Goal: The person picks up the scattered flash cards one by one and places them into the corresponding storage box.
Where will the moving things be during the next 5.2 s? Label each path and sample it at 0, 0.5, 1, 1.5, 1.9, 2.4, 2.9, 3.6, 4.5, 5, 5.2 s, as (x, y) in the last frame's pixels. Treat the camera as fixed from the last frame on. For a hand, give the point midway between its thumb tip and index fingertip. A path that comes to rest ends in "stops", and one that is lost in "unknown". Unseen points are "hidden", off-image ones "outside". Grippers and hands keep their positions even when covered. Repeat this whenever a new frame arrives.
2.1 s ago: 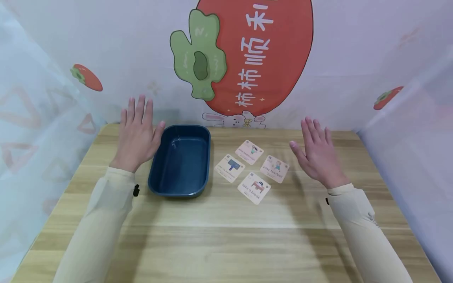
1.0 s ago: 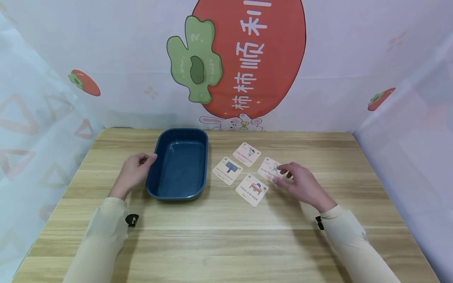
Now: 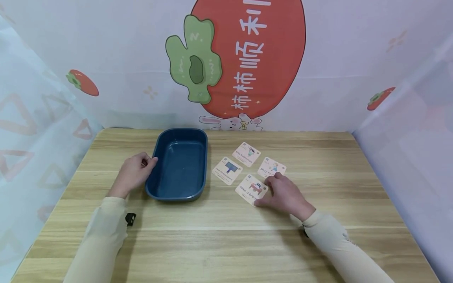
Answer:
right hand: (261, 196) (260, 197) (260, 197) (260, 196) (260, 195) (261, 192) (263, 186) (265, 186) stops

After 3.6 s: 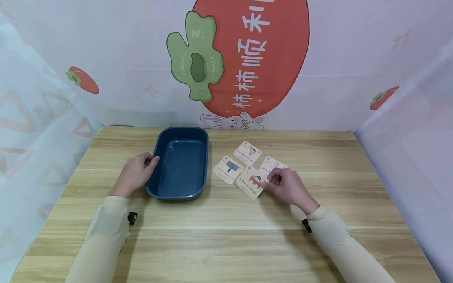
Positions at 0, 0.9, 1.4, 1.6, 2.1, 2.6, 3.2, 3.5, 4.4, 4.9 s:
"take a break" flash card: (251, 182) (252, 184) (252, 184) (252, 185) (245, 180) (237, 176) (225, 168) (218, 165) (194, 164) (191, 172)
right hand: (266, 186) (265, 184) (266, 182) (266, 183) (261, 178) (253, 174) (241, 168) (233, 166) (208, 162) (201, 169)

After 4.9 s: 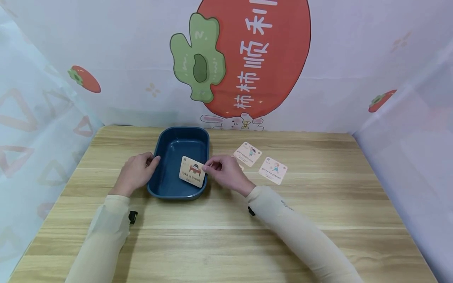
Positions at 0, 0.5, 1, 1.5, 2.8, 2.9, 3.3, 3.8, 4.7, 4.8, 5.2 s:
"take a break" flash card: (193, 171) (191, 175) (187, 179) stops
right hand: (203, 169) (201, 171) (204, 169) (218, 172) (266, 173) (269, 171) (281, 169) (279, 175) stops

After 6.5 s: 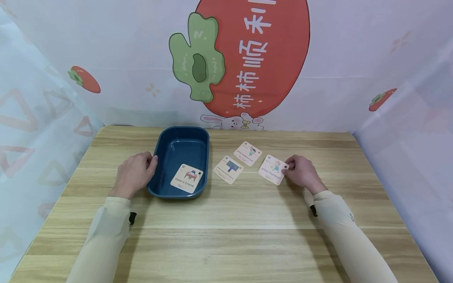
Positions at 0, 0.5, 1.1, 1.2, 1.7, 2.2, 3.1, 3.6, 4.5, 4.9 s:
"play football" flash card: (273, 170) (271, 171) (269, 171) (269, 171) (264, 170) (252, 168) (218, 167) (206, 172) (195, 175) (195, 177)
right hand: (286, 168) (286, 168) (285, 168) (285, 169) (280, 171) (268, 168) (234, 166) (222, 169) (208, 174) (206, 174)

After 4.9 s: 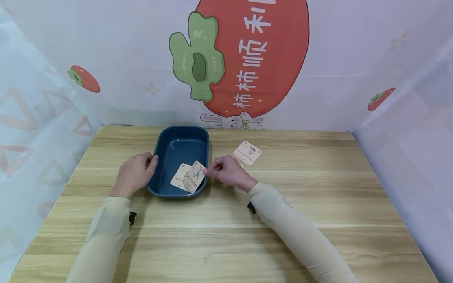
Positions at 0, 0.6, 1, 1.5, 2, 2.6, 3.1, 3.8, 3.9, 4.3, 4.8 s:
"play football" flash card: (195, 176) (194, 177) (183, 179) (175, 179) stops
right hand: (206, 174) (206, 173) (204, 173) (221, 169) (235, 172) (235, 173) (235, 174) (240, 177) stops

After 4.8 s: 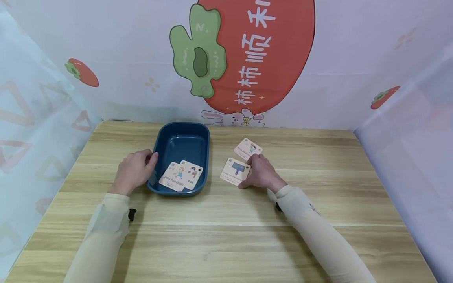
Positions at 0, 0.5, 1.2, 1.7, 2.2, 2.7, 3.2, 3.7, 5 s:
flash card with blackboard picture: (235, 171) (236, 172) (237, 172) (238, 172) (239, 172) (237, 168) (232, 163) (216, 165) (196, 171)
right hand: (244, 176) (246, 175) (250, 169) (252, 168) (253, 168) (253, 166) (249, 163) (233, 165) (212, 167)

